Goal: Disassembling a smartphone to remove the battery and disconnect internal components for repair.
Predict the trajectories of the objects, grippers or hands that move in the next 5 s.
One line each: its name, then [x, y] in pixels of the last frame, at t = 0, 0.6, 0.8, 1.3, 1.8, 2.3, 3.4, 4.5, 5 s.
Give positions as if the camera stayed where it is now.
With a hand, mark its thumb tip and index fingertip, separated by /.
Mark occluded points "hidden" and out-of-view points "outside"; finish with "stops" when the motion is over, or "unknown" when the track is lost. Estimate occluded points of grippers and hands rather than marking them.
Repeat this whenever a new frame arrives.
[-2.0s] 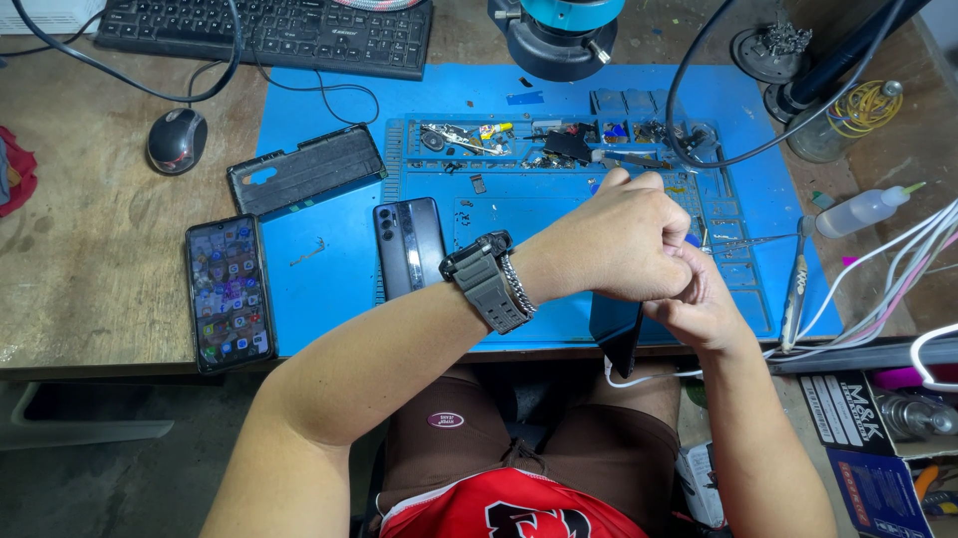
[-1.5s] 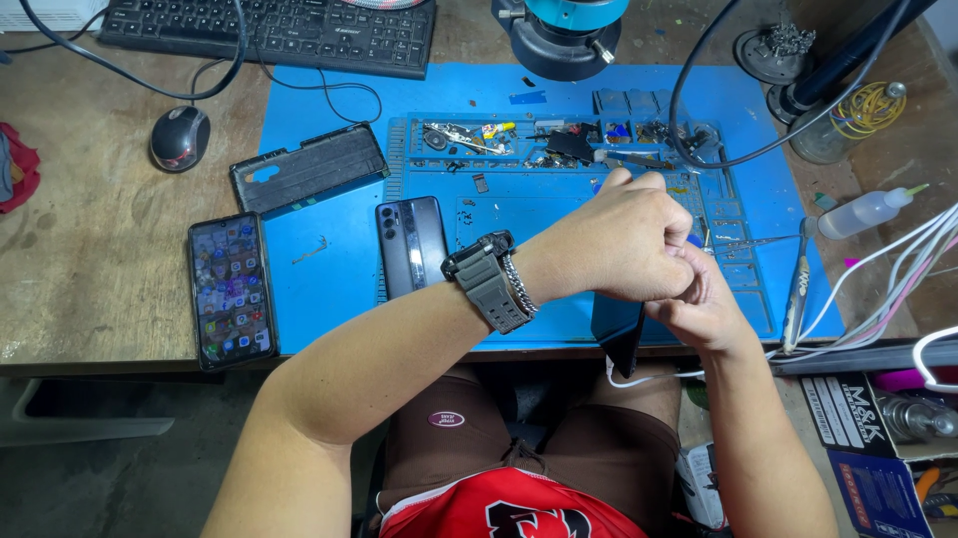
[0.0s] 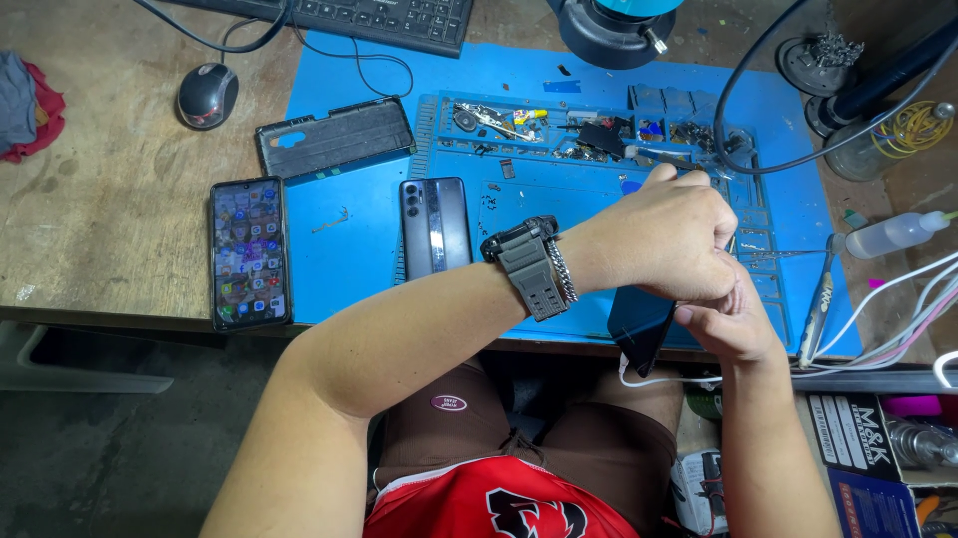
right hand: [669, 312]/[676, 256] [691, 317]/[682, 240] [683, 324]/[674, 250] [672, 332]/[652, 258] [665, 338]/[649, 260] [656, 345]/[646, 263] [655, 345]/[658, 259] stops

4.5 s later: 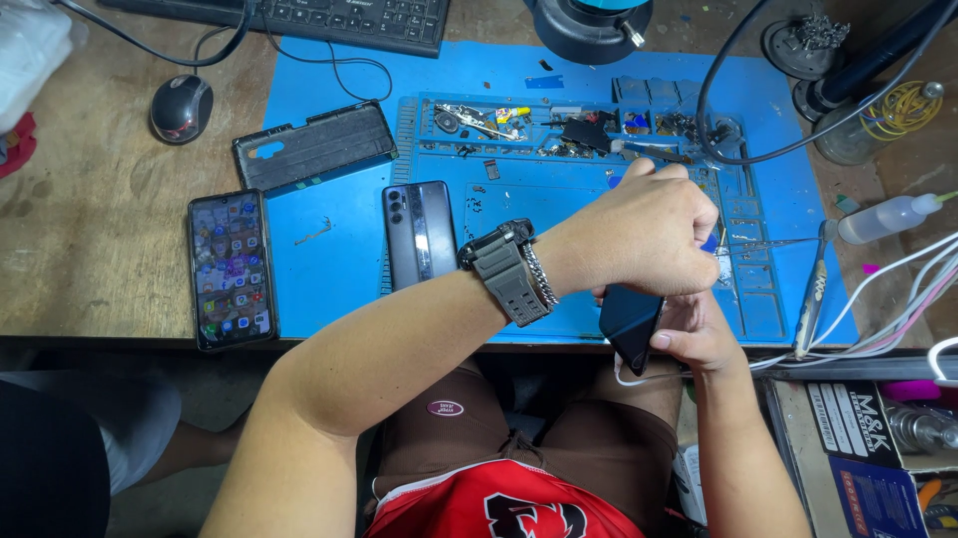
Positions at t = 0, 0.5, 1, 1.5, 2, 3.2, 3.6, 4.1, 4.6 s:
opened smartphone without back cover: [632, 312] [632, 313] [630, 311] [632, 310] [630, 309] [622, 278] [609, 274] [607, 273] [647, 269]
left hand: [699, 265]/[673, 266] [699, 267]/[672, 266] [699, 261]/[671, 267] [696, 262]/[673, 268] [702, 265]/[678, 266] [640, 250]/[634, 246] [613, 246]/[623, 252] [607, 252]/[623, 252] [675, 221]/[689, 208]
right hand: [642, 344]/[643, 253] [647, 342]/[644, 257] [649, 343]/[639, 257] [650, 345]/[639, 260] [650, 341]/[636, 259] [613, 332]/[624, 277] [599, 329]/[612, 272] [600, 328]/[611, 271] [684, 316]/[634, 236]

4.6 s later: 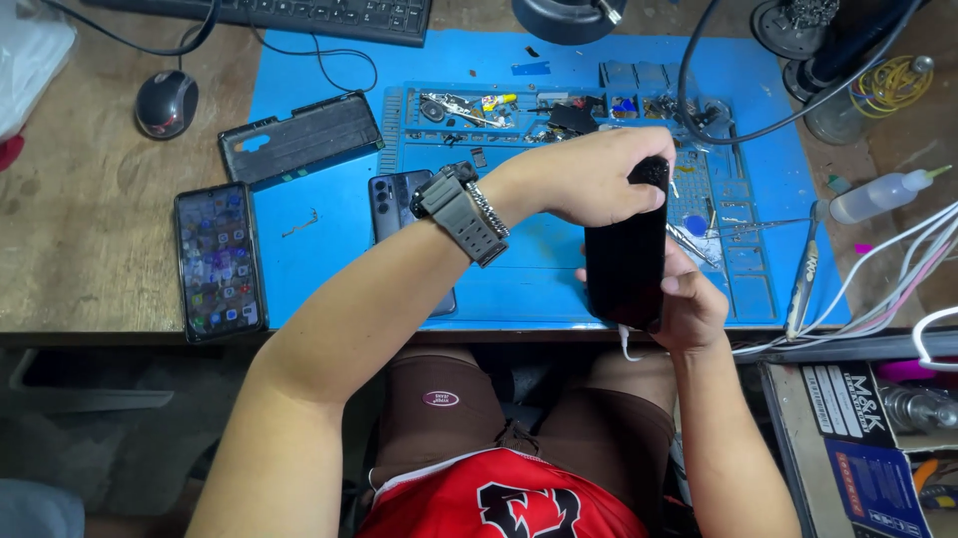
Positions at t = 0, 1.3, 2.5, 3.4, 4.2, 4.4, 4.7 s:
opened smartphone without back cover: [626, 251] [624, 252] [562, 276] [534, 301] [551, 312] [549, 319] [550, 301]
white charging cable: [632, 357] [632, 357] [726, 346] [620, 342] [569, 257] [561, 255] [598, 225]
left hand: [651, 202]/[666, 189] [660, 176]/[662, 194] [548, 261]/[534, 227] [523, 321]/[491, 289] [536, 346]/[512, 313] stops
right hand: [663, 297]/[613, 219] [659, 304]/[625, 252] [623, 331]/[612, 321] [602, 341]/[597, 331] [530, 281]/[527, 277] [532, 288]/[532, 288] [558, 252]/[585, 256]

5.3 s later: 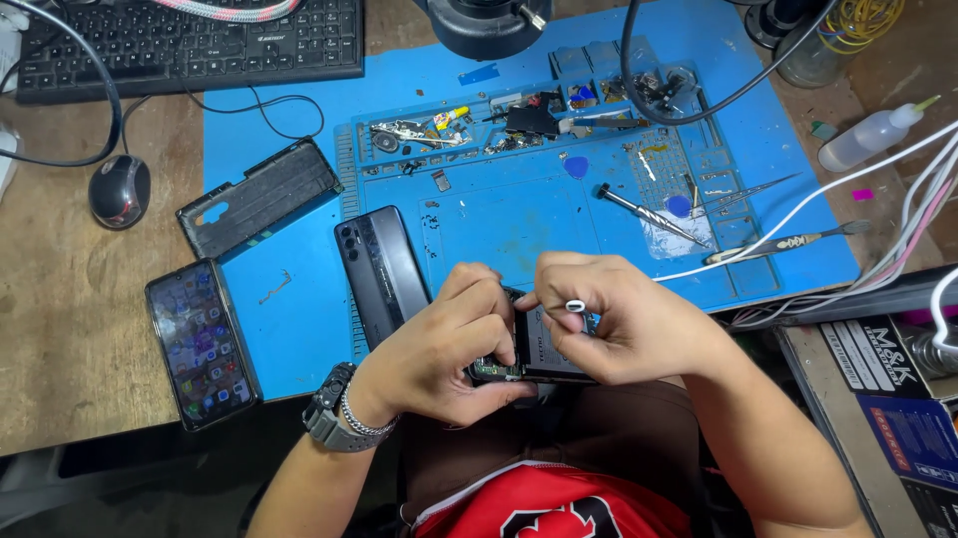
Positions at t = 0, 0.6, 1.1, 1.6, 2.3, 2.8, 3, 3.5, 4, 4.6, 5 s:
opened smartphone without back cover: [531, 344] [533, 339] [528, 342] [528, 346] [546, 321] [556, 297] stops
white charging cable: [576, 306] [613, 344] [595, 385] [591, 386] [618, 333] [633, 327] stops
left hand: [533, 384]/[503, 362] [533, 383]/[501, 364] [536, 390]/[504, 358] [542, 391]/[509, 359] [536, 390]/[509, 275] [255, 412]/[219, 417] [258, 411]/[228, 416] [235, 382]/[136, 382] [237, 375]/[196, 336] [237, 370]/[145, 331] [239, 369]/[117, 337]
right hand: [542, 320]/[579, 336] [555, 333]/[603, 356] [553, 355]/[578, 374] [550, 358]/[572, 375] [549, 362]/[595, 345] [559, 349]/[608, 340] stops

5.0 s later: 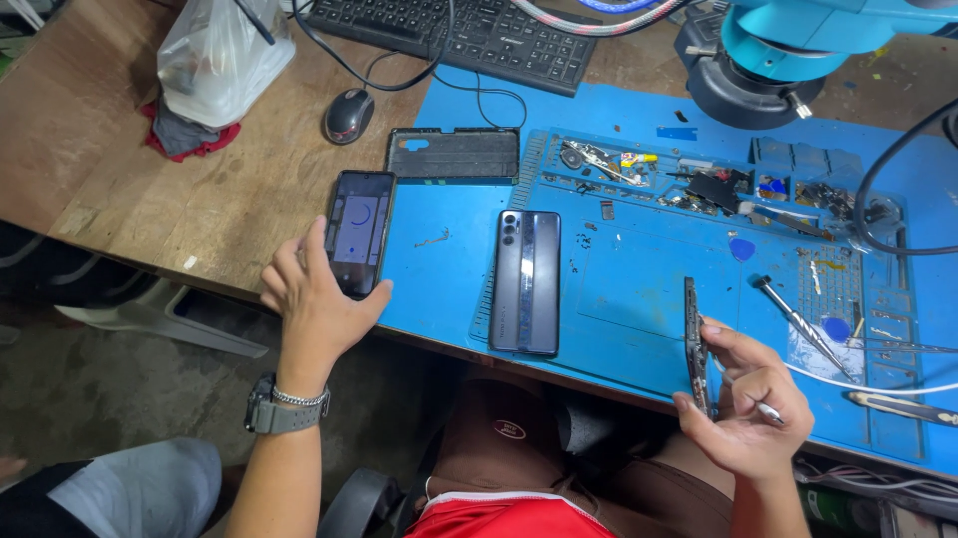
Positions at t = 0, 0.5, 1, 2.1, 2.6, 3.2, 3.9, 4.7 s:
opened smartphone without back cover: [695, 347] [698, 347] [689, 369] [692, 360] [698, 361] [699, 367] [709, 351] [720, 311]
white charging cable: [768, 412] [772, 414] [742, 426] [715, 420] [738, 428] [744, 431] [767, 382] [775, 415]
left hand: [388, 289]/[321, 222] [389, 277]/[318, 220] [676, 418]/[735, 332] [690, 401]/[729, 322] [685, 402]/[730, 318] [692, 409]/[736, 325] [705, 369]/[703, 314] [717, 270]/[696, 259]
right hand: [682, 398]/[741, 414] [683, 394]/[743, 415] [666, 411]/[724, 416] [674, 401]/[705, 400] [677, 408]/[720, 408] [674, 406]/[723, 413] [687, 381]/[743, 396] [777, 424]/[756, 425]

